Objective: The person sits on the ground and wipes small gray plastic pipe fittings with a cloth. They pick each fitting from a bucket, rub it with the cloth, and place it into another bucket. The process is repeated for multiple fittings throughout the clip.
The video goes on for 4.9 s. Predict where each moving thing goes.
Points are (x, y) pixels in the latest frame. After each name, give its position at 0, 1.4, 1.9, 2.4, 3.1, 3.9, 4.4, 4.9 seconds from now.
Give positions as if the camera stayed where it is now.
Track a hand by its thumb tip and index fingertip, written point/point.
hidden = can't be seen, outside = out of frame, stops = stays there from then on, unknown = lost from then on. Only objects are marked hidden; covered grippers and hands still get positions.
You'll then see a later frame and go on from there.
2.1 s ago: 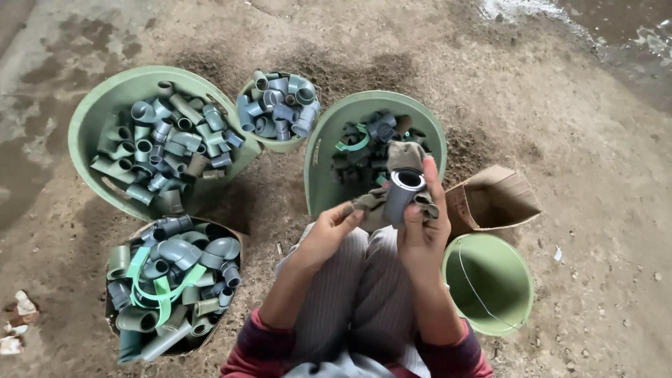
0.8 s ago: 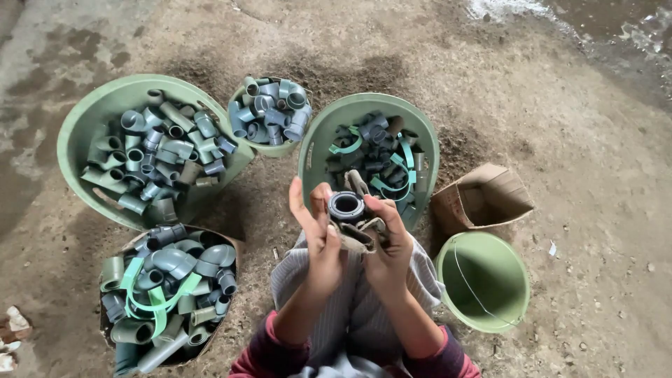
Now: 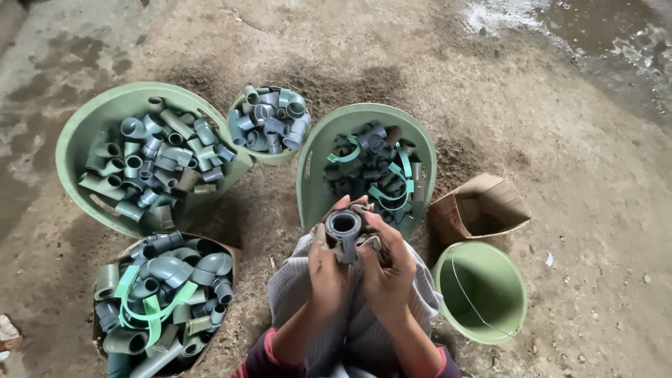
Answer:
gray-brown cloth: (364, 239) (329, 232) (333, 221) (376, 223) (420, 259) (367, 265) (380, 240) (387, 243)
gray plastic pipe fitting: (344, 230) (333, 252) (331, 255) (365, 259) (355, 255) (336, 247) (352, 225) (365, 227)
left hand: (337, 238)/(346, 202) (310, 232)/(322, 209) (315, 225)/(337, 211) (341, 255)/(341, 215) (344, 266)/(356, 231) (336, 253)/(348, 235) (355, 240)/(356, 210) (361, 239)/(359, 213)
right hand: (363, 243)/(372, 218) (348, 263)/(345, 239) (347, 261)/(342, 228) (390, 265)/(395, 229) (426, 281)/(449, 261) (356, 264)/(359, 234) (367, 241)/(378, 213) (382, 236)/(391, 211)

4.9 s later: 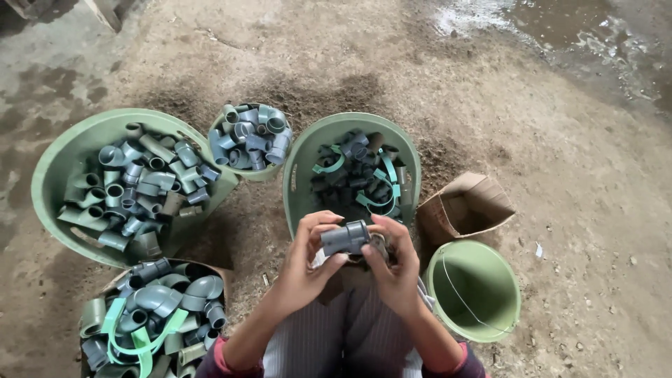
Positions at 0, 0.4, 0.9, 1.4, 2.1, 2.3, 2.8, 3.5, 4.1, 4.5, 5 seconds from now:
gray-brown cloth: (370, 252) (357, 264) (346, 272) (325, 245) (250, 276) (184, 305) (206, 326) (226, 226) (359, 219) (356, 207) (361, 170)
gray plastic pipe fitting: (345, 238) (340, 237) (301, 227) (318, 248) (206, 273) (120, 297) (160, 365) (166, 361) stops
left hand: (343, 251)/(339, 225) (343, 246)/(340, 230) (297, 221)/(310, 202) (299, 246)/(322, 222) (176, 276)/(191, 248) (97, 299)/(97, 273) (166, 373)/(148, 362) (190, 340)/(170, 336) (318, 224)/(319, 220) (349, 200)/(347, 195) (324, 162)/(321, 146)
right hand: (364, 246)/(371, 220) (359, 255)/(365, 234) (338, 271)/(343, 247) (337, 274)/(325, 252) (235, 255)/(230, 246) (140, 312)/(139, 285) (167, 346)/(170, 327) (227, 237)/(231, 222) (353, 221)/(353, 209) (349, 209)/(353, 207) (365, 173)/(360, 159)

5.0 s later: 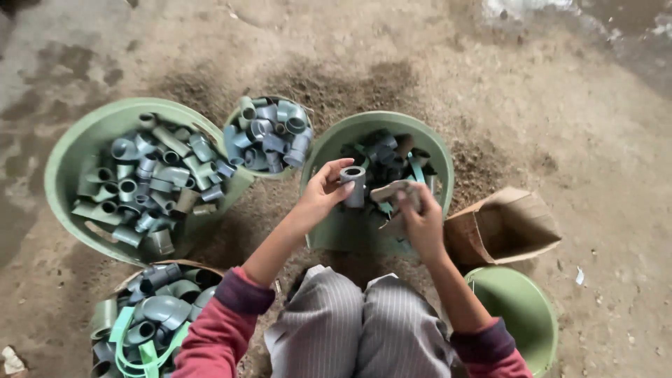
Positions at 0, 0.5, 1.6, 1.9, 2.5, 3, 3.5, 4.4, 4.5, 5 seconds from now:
gray-brown cloth: (397, 197) (323, 276) (340, 269) (374, 302) (359, 273) (334, 300) (334, 337) (372, 316) (335, 311) (345, 315)
gray plastic pipe fitting: (353, 186) (315, 272) (381, 279) (351, 276) (342, 298) (320, 308) (307, 334) (339, 333) (326, 330) (313, 352)
left hand: (355, 186)/(352, 164) (301, 237)/(314, 228) (321, 265)/(332, 267) (364, 324)/(349, 283) (305, 294)/(336, 276) (302, 293)/(328, 243) (295, 312)/(336, 259) (309, 316)/(334, 290) (306, 311)/(330, 280) (302, 330)/(339, 260)
right hand: (401, 201)/(396, 184) (320, 314)/(310, 287) (396, 286)/(385, 282) (365, 301)/(367, 267) (373, 321)/(366, 310) (338, 340)/(351, 305) (330, 351)/(332, 311) (383, 341)/(391, 312) (353, 350)/(350, 322) (336, 368)/(331, 338)

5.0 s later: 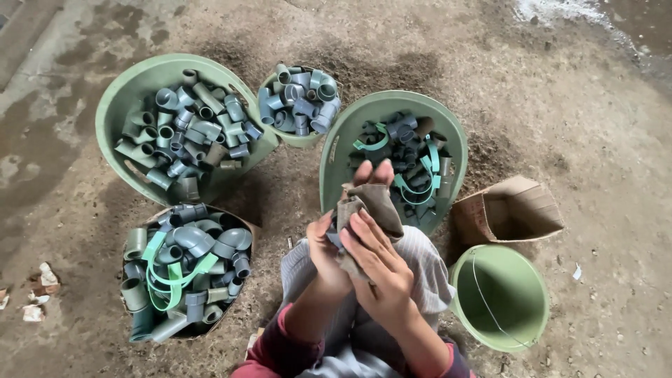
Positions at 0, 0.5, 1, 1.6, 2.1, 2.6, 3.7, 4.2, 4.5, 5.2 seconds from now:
gray-brown cloth: (368, 212) (372, 244) (387, 243) (373, 242) (391, 233) (401, 235) (419, 212) (382, 235) (374, 242) (431, 212)
gray plastic pipe fitting: (338, 236) (348, 232) (353, 231) (354, 217) (373, 210) (382, 215) (356, 237) (368, 223) (360, 220) (354, 212)
left hand: (332, 214)/(368, 167) (320, 227)/(370, 187) (328, 246)/(349, 177) (340, 199)/(353, 176) (378, 226)/(373, 199) (388, 236)/(388, 211) (349, 258)/(369, 212) (367, 221)/(371, 190) (359, 195)/(361, 218) (359, 229)/(349, 191)
right hand: (355, 255)/(354, 228) (364, 248)/(367, 240) (393, 267)/(394, 232) (362, 241)/(372, 215) (391, 220)/(405, 177) (410, 213)/(409, 181) (422, 256)/(426, 220) (360, 243)/(388, 186) (366, 239)/(390, 197) (446, 197)/(449, 170)

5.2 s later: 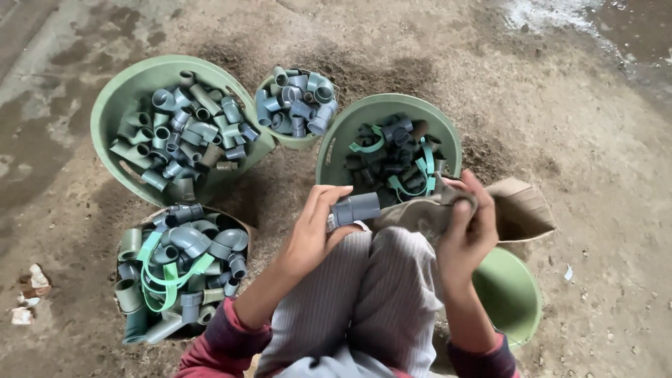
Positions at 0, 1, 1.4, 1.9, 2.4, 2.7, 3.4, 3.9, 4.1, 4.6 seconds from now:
gray-brown cloth: (430, 210) (304, 207) (247, 207) (331, 190) (401, 177) (378, 186) (426, 136) (361, 174) (335, 173) (378, 198)
gray plastic pipe fitting: (354, 210) (269, 187) (224, 211) (221, 212) stops
gray plastic pipe fitting: hidden hidden hidden hidden hidden hidden (343, 138) (342, 188) (351, 217) (329, 199)
left hand: (359, 228)/(349, 189) (272, 199)/(258, 184) (217, 210)/(221, 200) (234, 197)/(243, 190) (356, 179)/(357, 179) (373, 176)/(361, 171) (334, 124)/(356, 113) (341, 209)/(343, 170) (348, 224)/(346, 180) (324, 197)/(339, 167)
right hand: (445, 196)/(448, 170) (290, 172)/(277, 170) (239, 215)/(241, 204) (279, 212)/(279, 191) (391, 176)/(399, 174) (371, 188)/(373, 192) (446, 136)/(430, 118) (357, 198)/(356, 166) (367, 188)/(362, 172) (388, 221)/(374, 202)

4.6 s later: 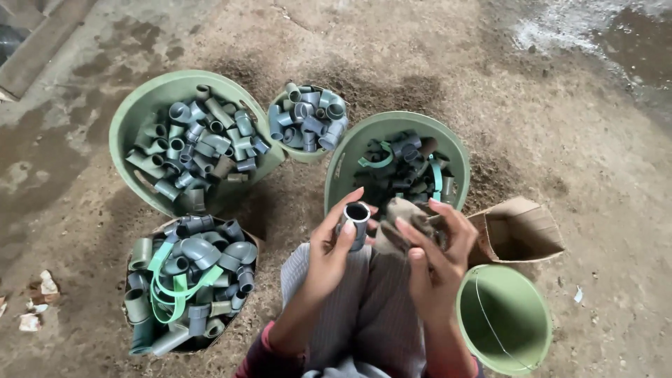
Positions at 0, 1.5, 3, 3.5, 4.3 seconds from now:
gray-brown cloth: (403, 226) (370, 229) (369, 273) (373, 270) (376, 275)
gray plastic pipe fitting: (354, 225) (360, 249) (380, 238) (379, 233) (382, 242)
left hand: (350, 223)/(363, 193) (342, 221)/(357, 228) (356, 219)/(372, 206) (366, 228)/(379, 211) (371, 252)/(379, 223)
right hand: (414, 249)/(398, 229) (378, 255)/(373, 252) (378, 263)/(397, 254) (394, 247)/(398, 247) (396, 256)/(392, 250)

